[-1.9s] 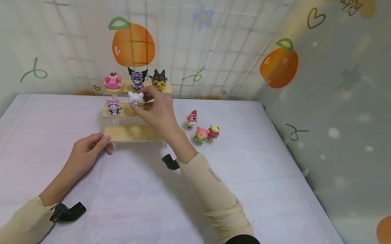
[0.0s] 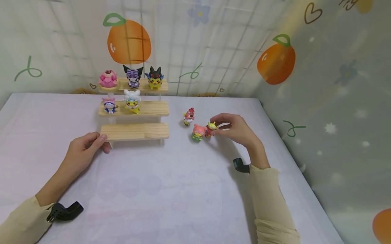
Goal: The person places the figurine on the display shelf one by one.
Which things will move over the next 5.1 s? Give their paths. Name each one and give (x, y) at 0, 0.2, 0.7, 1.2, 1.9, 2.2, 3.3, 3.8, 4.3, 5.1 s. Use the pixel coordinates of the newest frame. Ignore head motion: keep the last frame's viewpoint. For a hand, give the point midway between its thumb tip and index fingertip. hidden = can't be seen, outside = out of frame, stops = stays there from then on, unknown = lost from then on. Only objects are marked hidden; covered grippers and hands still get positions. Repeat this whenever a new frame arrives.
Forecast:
green alien figurine in red outfit: (211, 129) (211, 129) (215, 121) (216, 116) (197, 106) (181, 103) (157, 101) stops
right hand: (223, 127) (221, 130) (224, 121) (227, 115) (208, 108) (193, 104) (170, 102) (185, 103) (203, 107) (201, 113)

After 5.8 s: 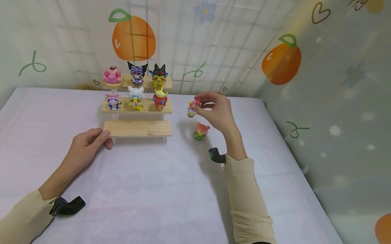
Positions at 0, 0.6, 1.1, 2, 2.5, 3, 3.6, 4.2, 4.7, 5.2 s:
pink bear figurine with strawberry hat: (194, 107) (168, 119) (142, 120) (137, 123) stops
right hand: (207, 104) (181, 117) (156, 118) (156, 114) (209, 96) (219, 116) (211, 131) (211, 132) (212, 132) (211, 127)

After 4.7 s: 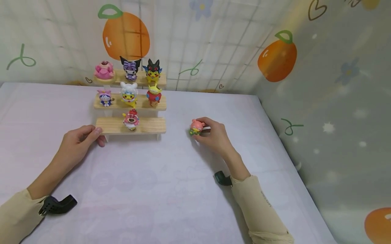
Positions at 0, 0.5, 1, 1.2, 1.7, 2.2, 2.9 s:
pink-hooded figurine with green body: (197, 127) (195, 124) (188, 122) (180, 119) (157, 117) (154, 121) (154, 121)
right hand: (207, 129) (207, 124) (201, 123) (193, 120) (171, 118) (169, 121) (177, 124)

